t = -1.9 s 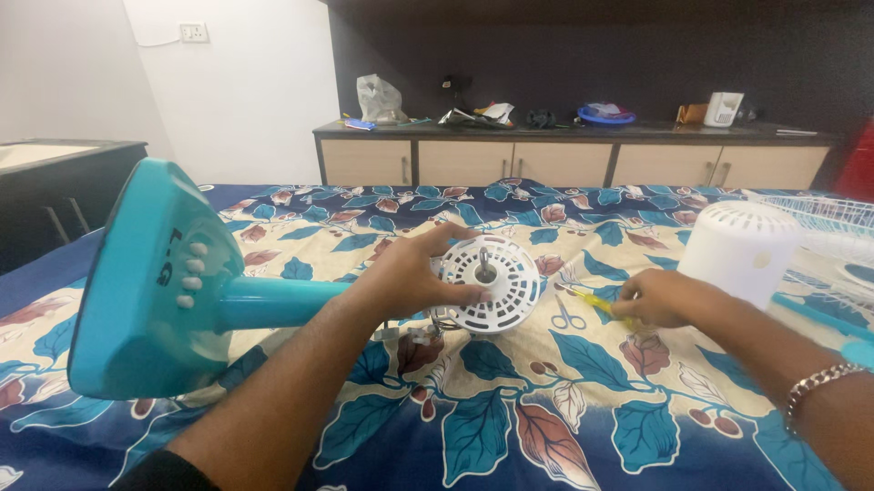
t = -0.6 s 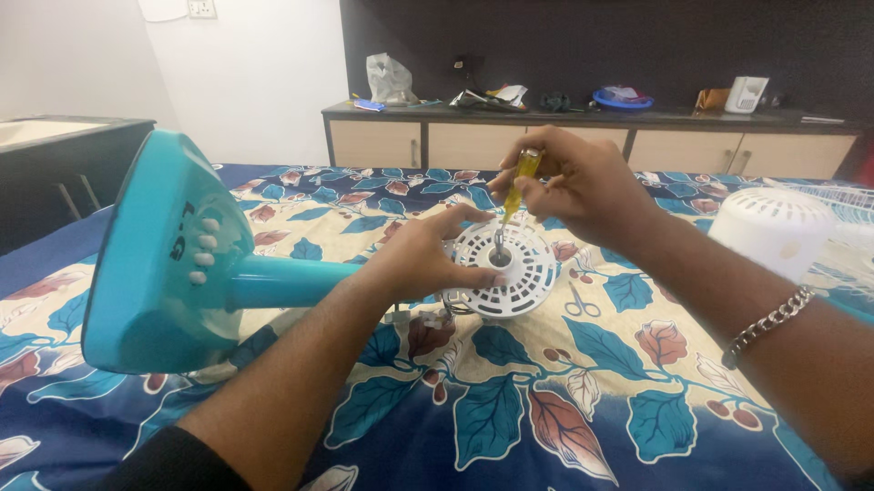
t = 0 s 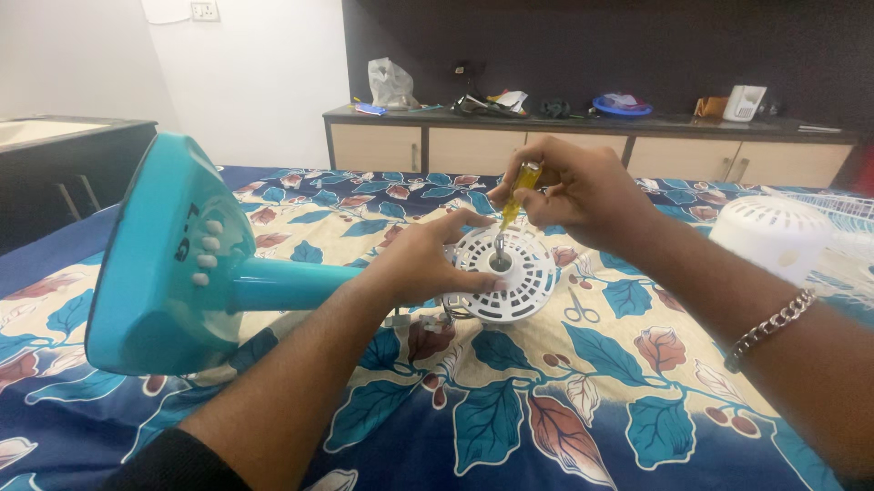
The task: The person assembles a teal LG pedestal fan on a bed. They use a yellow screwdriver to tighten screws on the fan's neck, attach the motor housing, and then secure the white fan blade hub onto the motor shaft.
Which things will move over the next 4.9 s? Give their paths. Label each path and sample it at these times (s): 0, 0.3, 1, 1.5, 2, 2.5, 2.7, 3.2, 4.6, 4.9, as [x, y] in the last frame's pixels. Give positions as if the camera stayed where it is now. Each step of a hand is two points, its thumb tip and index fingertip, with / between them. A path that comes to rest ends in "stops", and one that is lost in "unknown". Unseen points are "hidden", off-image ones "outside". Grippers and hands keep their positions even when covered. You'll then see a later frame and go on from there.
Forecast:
yellow screwdriver: [515, 202] [516, 201] [514, 202] [508, 203] [493, 217] [504, 214] [499, 211] [502, 204] [500, 205] [498, 213]
right hand: [523, 195]/[513, 177] [519, 196]/[513, 177] [519, 197]/[513, 177] [509, 203]/[496, 168] [494, 217]/[475, 185] [495, 221]/[476, 184] [507, 212]/[477, 175] [507, 193]/[483, 164] [500, 200]/[471, 166] [491, 207]/[470, 182]

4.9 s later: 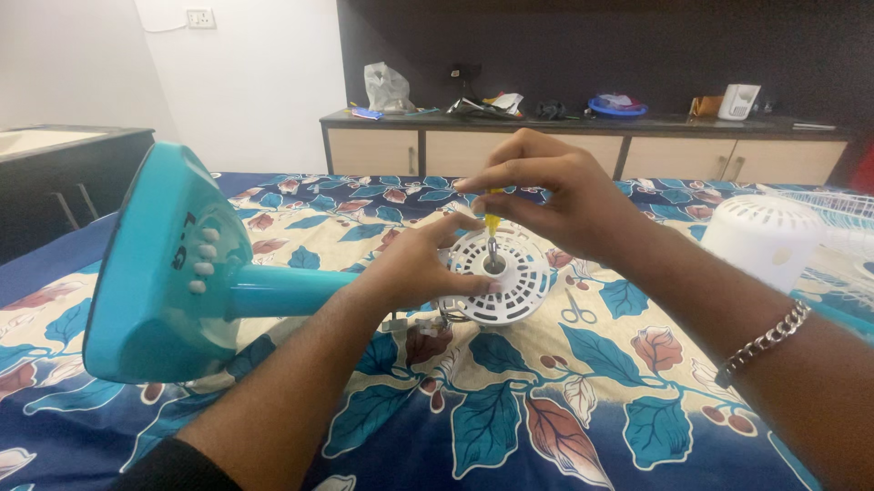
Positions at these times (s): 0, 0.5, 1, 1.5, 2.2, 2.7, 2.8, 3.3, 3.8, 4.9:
yellow screwdriver: [492, 218] [493, 215] [485, 217] [481, 216] [482, 207] [492, 205] [490, 205] [486, 205] [478, 201] [691, 258]
right hand: [484, 212]/[462, 188] [489, 214]/[467, 185] [482, 214]/[463, 185] [485, 209]/[452, 186] [479, 205]/[459, 172] [498, 199]/[478, 176] [494, 201]/[477, 176] [480, 201]/[475, 167] [457, 190]/[470, 158] [670, 284]/[670, 275]

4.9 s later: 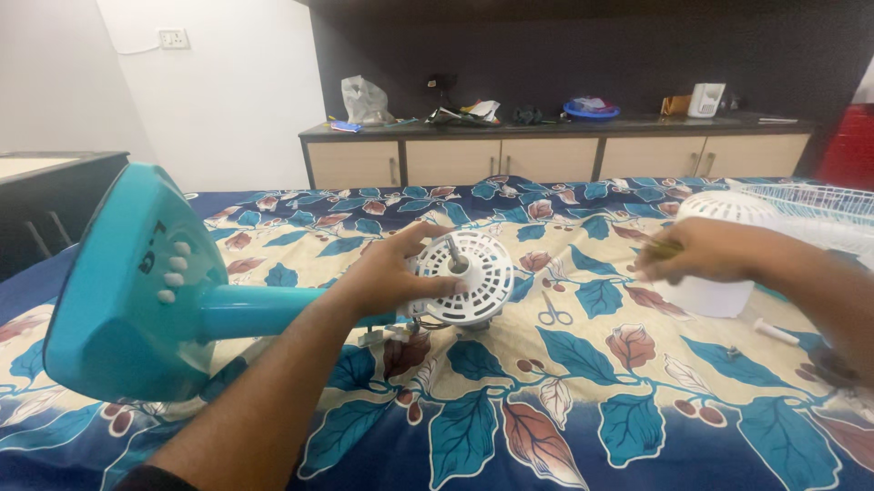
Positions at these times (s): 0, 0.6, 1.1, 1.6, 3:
yellow screwdriver: [660, 252] [735, 311] [640, 299] [608, 295] [548, 270]
teal fan with white motor cover: [257, 310] [256, 313] [257, 310] [258, 311] [259, 331]
small metal screw: [733, 352] [720, 349] hidden hidden [496, 279]
left hand: [461, 292]/[448, 231] [461, 294]/[444, 234] [461, 292]/[443, 233] [461, 294]/[445, 233] [484, 315]/[449, 245]
right hand: [640, 278]/[642, 269] [725, 355]/[728, 338] [646, 345]/[639, 338] [600, 319]/[608, 322] [507, 285]/[510, 275]

